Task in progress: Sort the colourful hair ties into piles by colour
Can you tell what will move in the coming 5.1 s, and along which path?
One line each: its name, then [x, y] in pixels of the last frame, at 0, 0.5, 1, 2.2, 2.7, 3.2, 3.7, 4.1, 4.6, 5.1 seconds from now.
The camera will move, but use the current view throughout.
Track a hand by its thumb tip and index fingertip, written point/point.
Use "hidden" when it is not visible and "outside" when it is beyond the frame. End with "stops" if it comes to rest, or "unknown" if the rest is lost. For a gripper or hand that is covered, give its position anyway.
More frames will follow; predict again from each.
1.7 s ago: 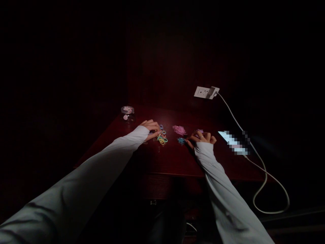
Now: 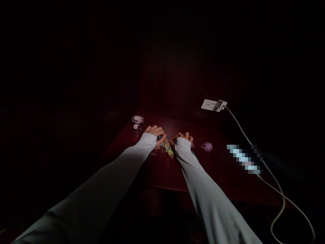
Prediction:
left hand: [165, 135]/[163, 138] [167, 140]/[167, 141] [167, 143]/[167, 144] stops
right hand: [170, 138]/[172, 141] [169, 141]/[169, 145] [170, 143]/[169, 146] [171, 142]/[171, 145] [173, 141]/[173, 145] [189, 138]/[187, 139] [195, 151]/[194, 152] [196, 150]/[194, 151] [174, 143]/[173, 143] [174, 144]/[172, 145]

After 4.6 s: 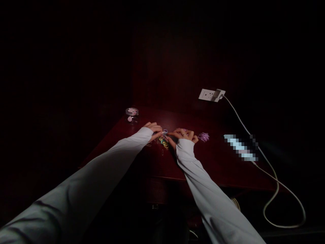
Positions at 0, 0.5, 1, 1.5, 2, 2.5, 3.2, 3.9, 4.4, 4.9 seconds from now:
bunch of multicoloured hair ties: [164, 140] [163, 140] [164, 139] [164, 139] [165, 141] [165, 139] [160, 137] [160, 137] [153, 132] [159, 137]
left hand: [163, 132]/[162, 135] [163, 132]/[161, 136] [163, 133]/[161, 136] [162, 133]/[161, 135] [165, 139]/[166, 138] [164, 143]/[162, 142] [163, 139]/[162, 138] [146, 119]/[147, 120] [145, 127]/[154, 126] [151, 130]/[156, 132]
right hand: [169, 133]/[168, 133] [168, 134]/[168, 136] [190, 141]/[191, 142] [185, 141]/[186, 141] [171, 144]/[170, 142] [172, 142]/[172, 142] [189, 143]/[189, 142] [177, 131]/[176, 131] [165, 132]/[161, 127] [167, 135]/[162, 133]

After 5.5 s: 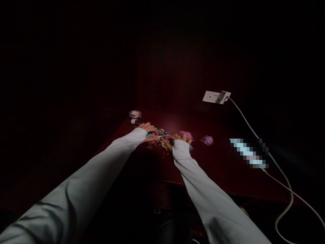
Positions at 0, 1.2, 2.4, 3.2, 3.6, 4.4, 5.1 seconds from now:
left hand: [156, 138]/[156, 136] [159, 141]/[162, 139] [162, 136]/[161, 137] [163, 138]/[162, 138] [164, 139]/[162, 139] [160, 135]/[158, 137] [159, 132]/[156, 135]
right hand: [165, 138]/[165, 140] [173, 138]/[170, 139] [166, 136]/[167, 135] [166, 133]/[166, 136] [189, 135]/[192, 140] [166, 140]/[166, 140] [161, 140]/[162, 140]

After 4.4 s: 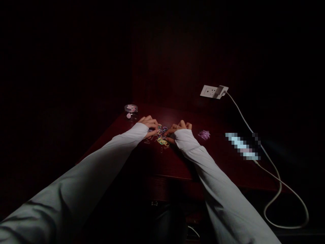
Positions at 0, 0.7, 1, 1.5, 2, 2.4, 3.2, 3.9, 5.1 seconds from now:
left hand: [158, 130]/[156, 132] [157, 127]/[154, 131] [157, 127]/[154, 130] [159, 129]/[157, 132] [159, 129]/[157, 131] [160, 128]/[158, 131] [160, 128]/[158, 130] [160, 130]/[159, 132] [161, 136]/[161, 136]
right hand: [165, 135]/[164, 135] [160, 135]/[160, 135] [160, 134]/[161, 135] [160, 131]/[161, 133] [162, 133]/[163, 132] [161, 129]/[162, 132] [164, 127]/[165, 130] [188, 136]/[189, 138] [166, 137]/[167, 137]

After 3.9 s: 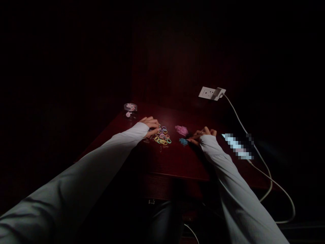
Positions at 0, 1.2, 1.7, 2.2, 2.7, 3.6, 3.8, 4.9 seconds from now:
right hand: [187, 135]/[188, 138] [165, 136]/[166, 136] [168, 132]/[168, 134] [190, 129]/[191, 134] [188, 129]/[188, 134] [164, 135]/[166, 136] [165, 135]/[167, 136] [164, 131]/[166, 133]

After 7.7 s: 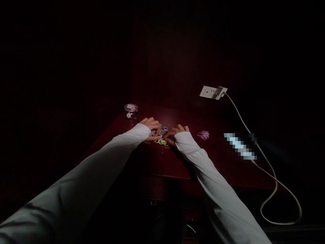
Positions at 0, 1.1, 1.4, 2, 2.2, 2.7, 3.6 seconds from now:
left hand: [160, 136]/[156, 134] [157, 135]/[158, 133] [162, 134]/[159, 136] [161, 131]/[159, 133] [161, 131]/[160, 133] [162, 131]/[160, 133] [157, 127]/[156, 127]
right hand: [165, 137]/[165, 139] [163, 137]/[164, 138] [162, 135]/[164, 136] [162, 137]/[164, 131] [162, 134]/[163, 133] [189, 125]/[189, 130] [184, 129]/[185, 133]

